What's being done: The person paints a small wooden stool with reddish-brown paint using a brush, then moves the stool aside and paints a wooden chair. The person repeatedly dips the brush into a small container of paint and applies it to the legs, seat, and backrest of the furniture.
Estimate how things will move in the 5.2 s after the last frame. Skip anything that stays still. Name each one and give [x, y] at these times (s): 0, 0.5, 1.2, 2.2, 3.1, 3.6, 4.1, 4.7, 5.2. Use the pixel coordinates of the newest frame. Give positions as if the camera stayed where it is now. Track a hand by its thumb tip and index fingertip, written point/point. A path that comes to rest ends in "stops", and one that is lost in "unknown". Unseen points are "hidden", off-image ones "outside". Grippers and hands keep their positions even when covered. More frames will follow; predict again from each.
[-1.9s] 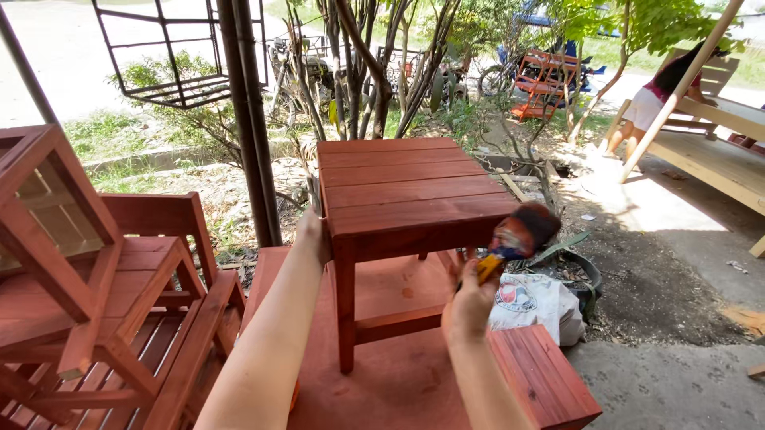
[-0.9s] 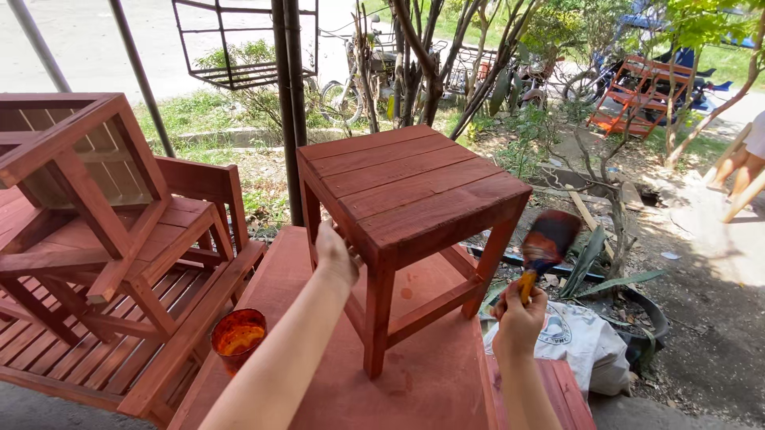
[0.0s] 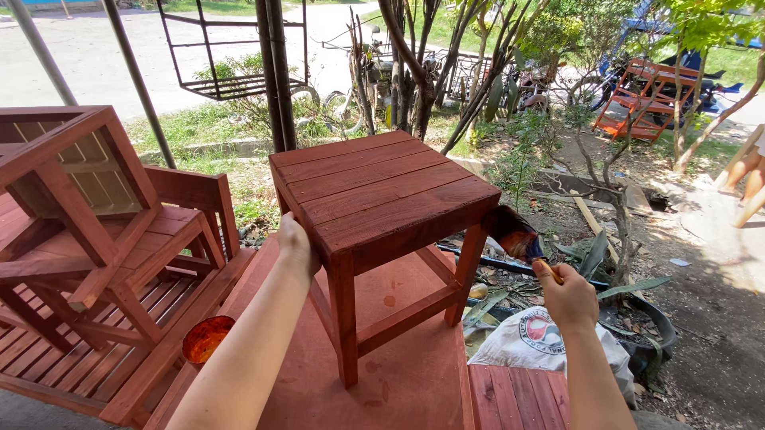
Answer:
red-brown slatted wooden stool: [378, 198] [380, 196] [386, 195] [382, 192] [383, 191] [386, 193] [384, 195] [388, 194] [399, 192]
paintbrush with yellow handle: [524, 244] [535, 262] [494, 232] [510, 233] [441, 275] [508, 274] [519, 224] [457, 285] [436, 281]
left hand: [291, 209]/[317, 203] [289, 216]/[316, 205] [311, 215]/[312, 222] [305, 202]/[296, 210] [324, 200]/[310, 210] [331, 202]/[321, 211] [312, 203]/[302, 214] [327, 201]/[324, 213] [339, 196]/[360, 205]
right hand: [535, 264]/[547, 277] [535, 289]/[537, 300] [494, 259]/[506, 260] [522, 265]/[531, 267] [448, 314]/[463, 312] [522, 315]/[528, 319] [520, 247]/[533, 249] [470, 329]/[481, 326] [415, 326]/[420, 322]

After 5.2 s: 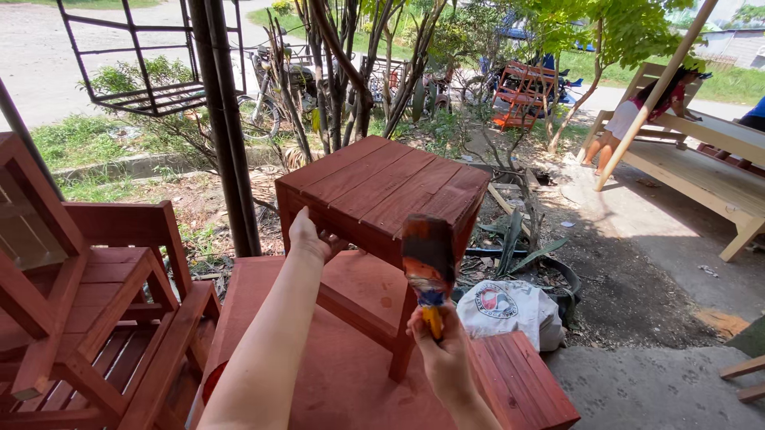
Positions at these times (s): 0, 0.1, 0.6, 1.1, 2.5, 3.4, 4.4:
paintbrush with yellow handle: [429, 275] [410, 269] [410, 286] [421, 277] [458, 264] [260, 373] [260, 390]
left hand: [305, 208]/[325, 214] [307, 207]/[326, 212] [327, 215]/[333, 217] [320, 235]/[330, 238] [302, 255]/[280, 228] [213, 308]/[196, 279] [247, 259]/[247, 254]
right hand: [419, 320]/[421, 316] [403, 312]/[406, 305] [414, 317]/[423, 307] [439, 305]/[445, 297] [474, 305]/[469, 307] [278, 357]/[279, 357] [392, 283]/[390, 291]

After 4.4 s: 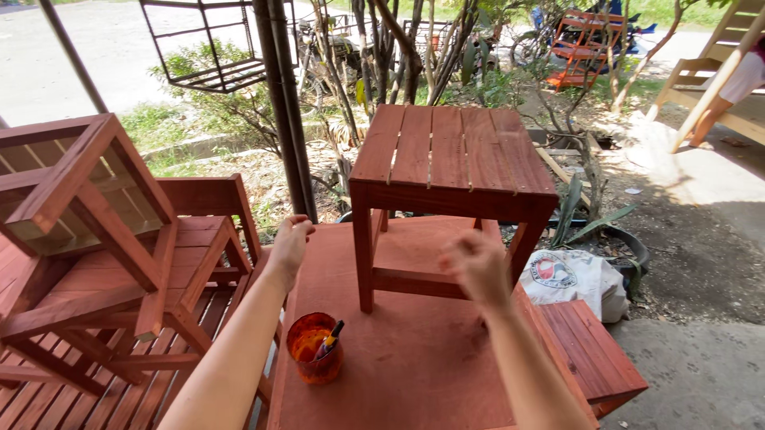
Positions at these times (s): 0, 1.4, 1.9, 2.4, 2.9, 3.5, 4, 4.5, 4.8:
red-brown slatted wooden stool: [449, 161] [441, 177] [539, 171] [678, 205] [764, 231] outside [728, 294] [675, 327] [656, 340]
left hand: [310, 224]/[309, 220] [315, 151]/[349, 188] [378, 121]/[416, 175] [468, 147]/[506, 193] [534, 179]/[566, 225] [561, 229]/[592, 262] [534, 299]/[561, 327] [524, 345]/[551, 360] [524, 357]/[541, 372]
right hand: [450, 244]/[448, 252] [574, 174]/[517, 199] [686, 184]/[602, 207] outside/[704, 237] outside/[742, 269] outside/[739, 279] [720, 297]/[687, 325] [668, 335]/[647, 361] [652, 352]/[633, 379]

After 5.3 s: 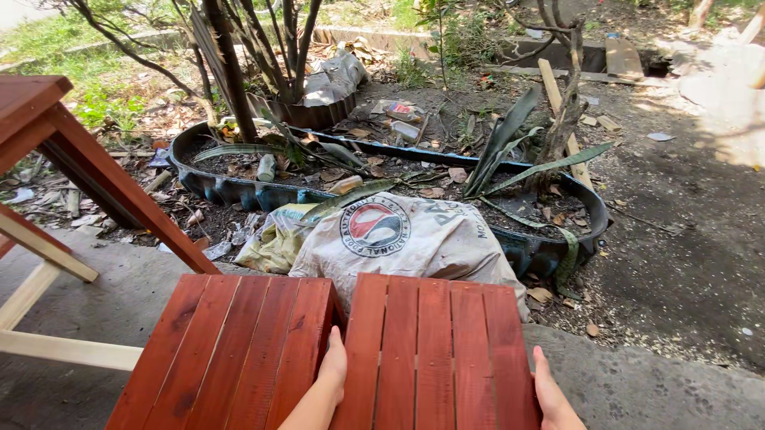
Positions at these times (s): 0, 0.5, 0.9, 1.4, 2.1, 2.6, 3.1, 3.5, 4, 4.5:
red-brown slatted wooden stool: [435, 356] [421, 365] [421, 365] [421, 365] [421, 365] hidden hidden hidden hidden hidden
left hand: [336, 328]/[348, 344] [372, 315]/[348, 299] [340, 278]/[320, 244] [272, 200]/[258, 206] outside outside outside outside outside outside
right hand: [541, 350]/[509, 365] [519, 321]/[561, 308] [500, 290]/[541, 253] [463, 192]/[487, 204] [98, 147]/[87, 38] outside outside outside outside outside

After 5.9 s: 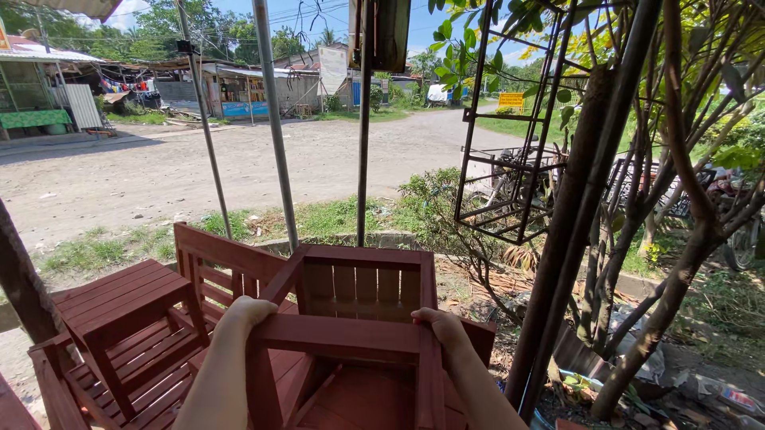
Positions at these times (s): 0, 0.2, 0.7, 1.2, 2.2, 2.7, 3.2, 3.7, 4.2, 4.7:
red-brown wooden stool with unpainted underside: [356, 311] [353, 316] [427, 293] [725, 352] outside outside outside outside outside outside
left hand: [279, 307]/[265, 310] [273, 308]/[256, 312] [318, 272]/[312, 278] [514, 306]/[499, 305] [622, 400]/[605, 393] [623, 387]/[588, 374] [659, 405]/[605, 387] [642, 362]/[608, 364] outside outside
right hand: [415, 310]/[416, 319] [417, 310]/[419, 323] [500, 294]/[496, 295] outside outside outside outside outside outside outside

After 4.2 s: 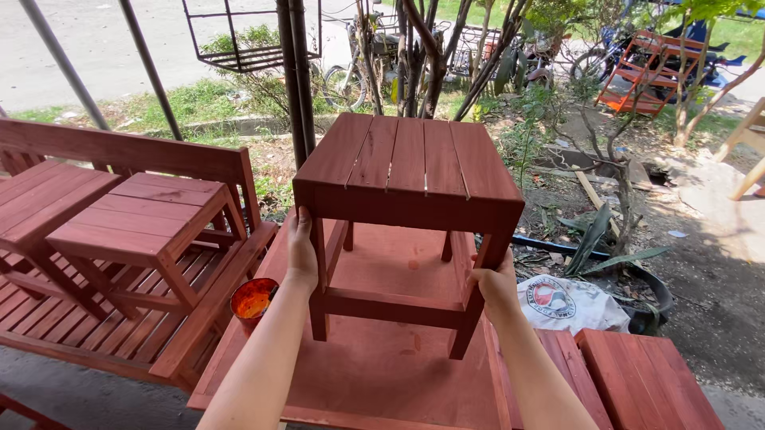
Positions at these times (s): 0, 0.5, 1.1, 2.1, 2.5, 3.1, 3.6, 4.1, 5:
paintbrush with yellow handle: [271, 300] [271, 300] [271, 300] [271, 300] [282, 283] [308, 284] [305, 299] [301, 294] [313, 283]
small red-orange paint cup: [255, 305] [255, 305] [255, 305] [274, 303] [258, 295] [298, 293] [311, 299] [304, 290] [308, 281]
left hand: [299, 210]/[310, 206] [293, 231]/[309, 228] [258, 275]/[243, 260] [300, 336]/[277, 291] [297, 319]/[261, 273] [338, 313]/[308, 252] [345, 321]/[315, 252] [344, 311]/[315, 248] [336, 305]/[304, 240]
right hand: [473, 277]/[484, 249] [468, 293]/[481, 263] [407, 276]/[395, 278] [302, 333]/[324, 295] [295, 287]/[314, 262] [333, 269]/[330, 258] [334, 294]/[329, 281] [343, 297]/[339, 282] [346, 278]/[356, 272]

